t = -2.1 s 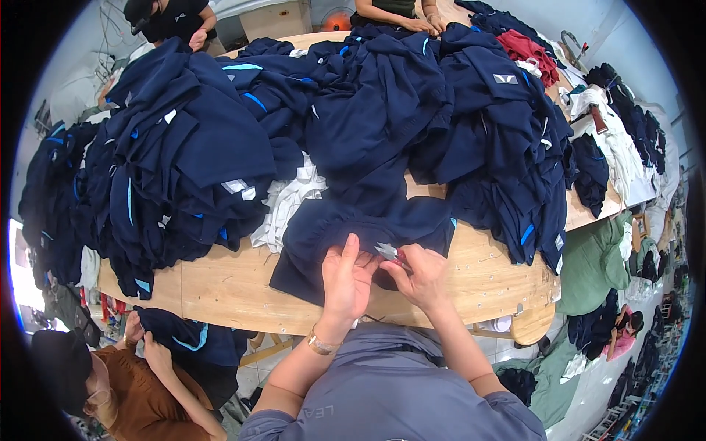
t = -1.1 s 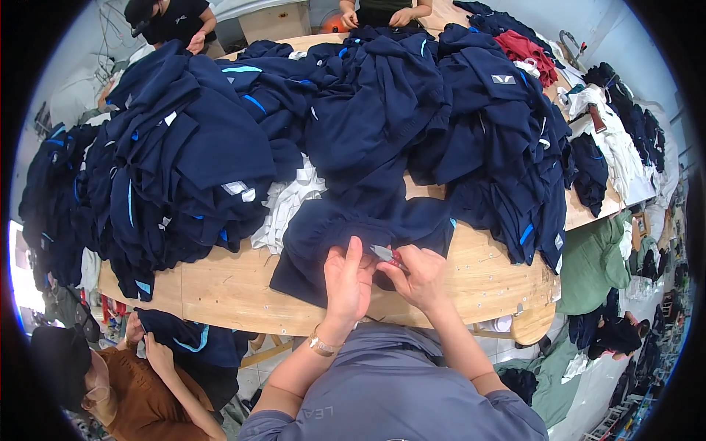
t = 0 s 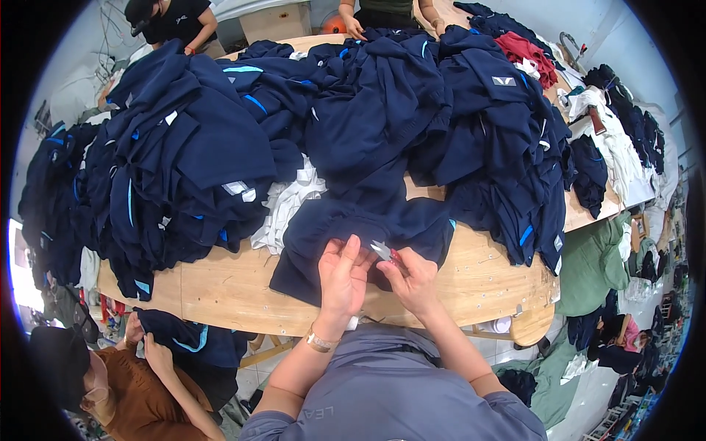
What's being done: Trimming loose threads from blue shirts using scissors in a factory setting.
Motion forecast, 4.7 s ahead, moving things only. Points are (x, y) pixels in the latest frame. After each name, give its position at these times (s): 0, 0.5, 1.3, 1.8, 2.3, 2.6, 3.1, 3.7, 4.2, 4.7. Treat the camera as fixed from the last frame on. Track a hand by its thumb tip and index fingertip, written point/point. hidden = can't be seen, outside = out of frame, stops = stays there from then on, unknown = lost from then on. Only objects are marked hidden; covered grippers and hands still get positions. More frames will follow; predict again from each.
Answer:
red-handled thread snips: (389, 255) (392, 255) (404, 242) (387, 275) (395, 259) (392, 259) (393, 257) (396, 257) (415, 241) (393, 246)
right hand: (377, 264)/(395, 263) (378, 265)/(401, 264) (390, 253)/(404, 256) (384, 260)/(381, 250) (380, 266)/(401, 266) (379, 264)/(400, 269) (379, 263)/(400, 265) (380, 262)/(401, 265) (396, 247)/(406, 252) (388, 248)/(388, 234)

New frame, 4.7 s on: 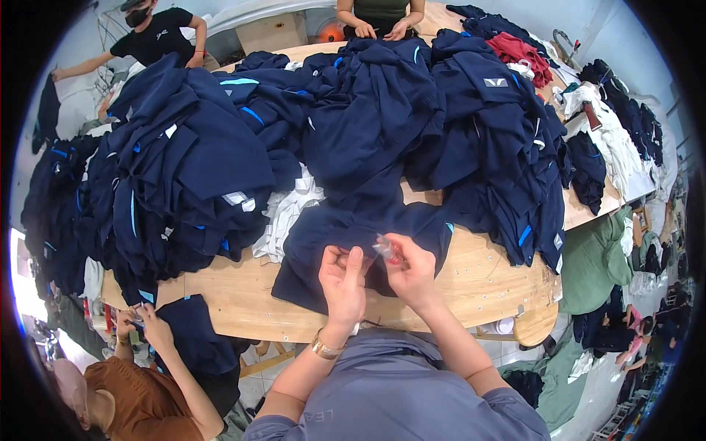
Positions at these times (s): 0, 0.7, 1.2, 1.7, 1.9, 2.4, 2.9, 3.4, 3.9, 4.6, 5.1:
navy blue garment: (356, 245) (356, 245) (356, 245) (356, 244) (357, 244) (356, 245) (355, 245) (344, 249) (336, 255) stops
red-handled thread snips: (389, 251) (395, 243) (381, 256) (393, 253) (391, 255) (391, 255) (391, 256) (420, 234) (417, 236) (394, 251) (390, 252)
left hand: (355, 250)/(349, 253) (356, 245)/(352, 250) (359, 248)/(353, 254) (346, 244)/(347, 246) (347, 245)/(348, 246) (350, 246)/(348, 249) (349, 245)/(346, 247) (344, 238)/(344, 238) (341, 236)/(345, 235) (345, 238)/(347, 238) (349, 240)/(350, 240)
right hand: (384, 253)/(383, 240) (382, 245)/(387, 234) (382, 257)/(384, 246) (386, 260)/(397, 259) (378, 265)/(397, 262) (378, 265)/(398, 258) (378, 266)/(397, 258) (409, 242)/(414, 246) (412, 244)/(411, 251) (384, 257)/(398, 258) (377, 260)/(396, 260)

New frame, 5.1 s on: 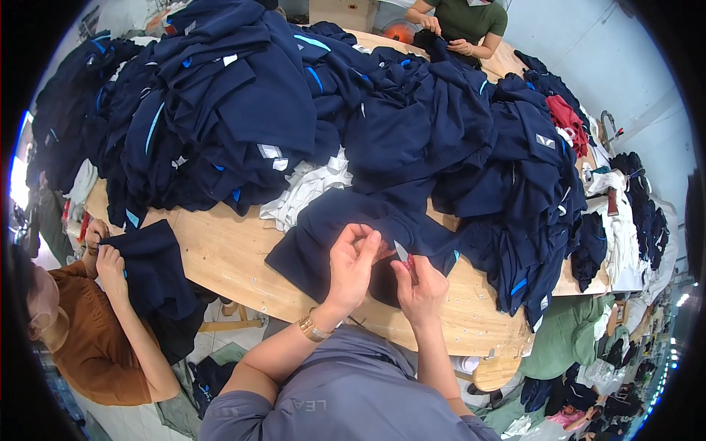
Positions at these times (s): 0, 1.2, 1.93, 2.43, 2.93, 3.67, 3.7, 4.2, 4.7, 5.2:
navy blue garment: (357, 243) (373, 242) (374, 260) (376, 254) (377, 249) stops
red-handled thread snips: (406, 259) (455, 244) (457, 244) (435, 253) (397, 257) (393, 324) (393, 313) (375, 285) (406, 263) (398, 260)
left hand: (374, 234)/(373, 234) (379, 263)/(379, 235) (363, 251)/(367, 291) (358, 234)/(369, 240) (365, 244)/(373, 242) (359, 232)/(371, 228) (361, 232)/(372, 229) (359, 233)/(372, 236) (353, 226)/(373, 230) (354, 232)/(374, 234)
right hand: (391, 262)/(408, 269) (425, 249)/(439, 244) (429, 257)/(443, 256) (411, 254)/(424, 257) (386, 268)/(397, 256) (373, 326)/(383, 314) (375, 315)/(388, 303) (370, 284)/(377, 276) (385, 274)/(408, 277) (384, 267)/(409, 271)

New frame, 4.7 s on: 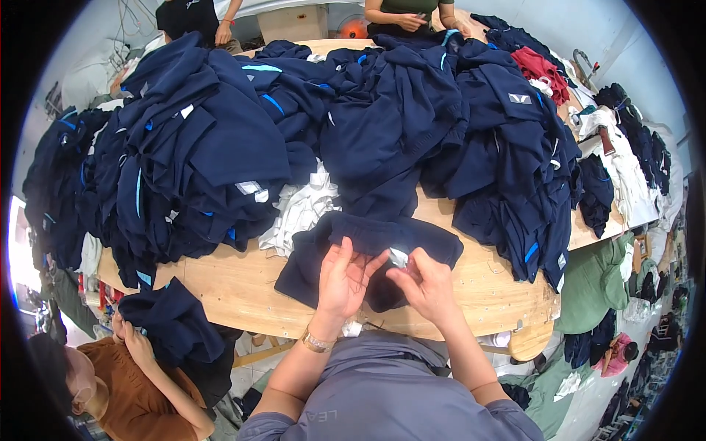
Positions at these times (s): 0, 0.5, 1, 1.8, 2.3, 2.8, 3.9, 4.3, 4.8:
red-handled thread snips: (404, 261) (396, 260) (394, 261) (396, 262) (409, 253) (370, 329) (395, 267) stops
left hand: (342, 239)/(362, 238) (345, 245)/(365, 241) (350, 251)/(365, 247) (350, 253)/(363, 255) (353, 250)/(365, 252) (345, 240)/(363, 239) (351, 249)/(360, 258) (356, 252)/(362, 260) (357, 251)/(361, 262)
right hand: (385, 277)/(409, 275) (384, 270)/(410, 268) (387, 271)/(410, 267) (390, 272)/(412, 269) (384, 268)/(406, 261) (363, 326)/(365, 313) (382, 273)/(406, 273) stops

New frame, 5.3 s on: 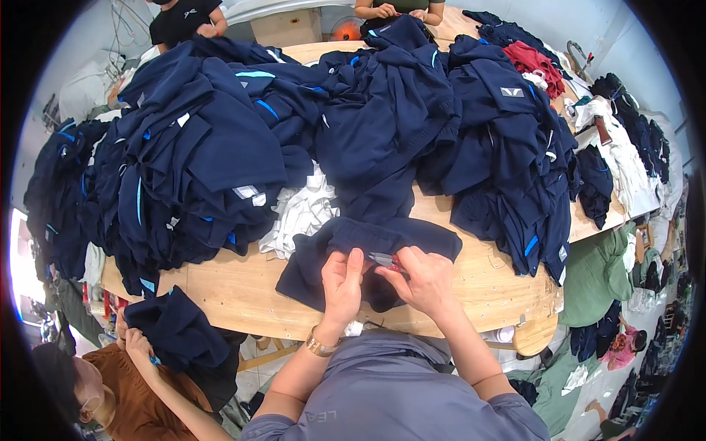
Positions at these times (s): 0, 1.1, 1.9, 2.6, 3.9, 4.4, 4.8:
red-handled thread snips: (388, 261) (387, 276) (457, 257) (399, 241) (409, 248) (396, 252) (395, 253)
left hand: (352, 252)/(358, 261) (361, 252)/(361, 242) (340, 241)/(352, 242) (365, 254)/(372, 249) (349, 240)/(367, 234) (352, 246)/(359, 240) (362, 250)/(363, 246)
right hand: (379, 271)/(405, 269) (387, 261)/(389, 249) (436, 245)/(434, 238) (385, 238)/(388, 234) (390, 261)/(402, 253) (384, 262)/(405, 256) (384, 264)/(406, 257)

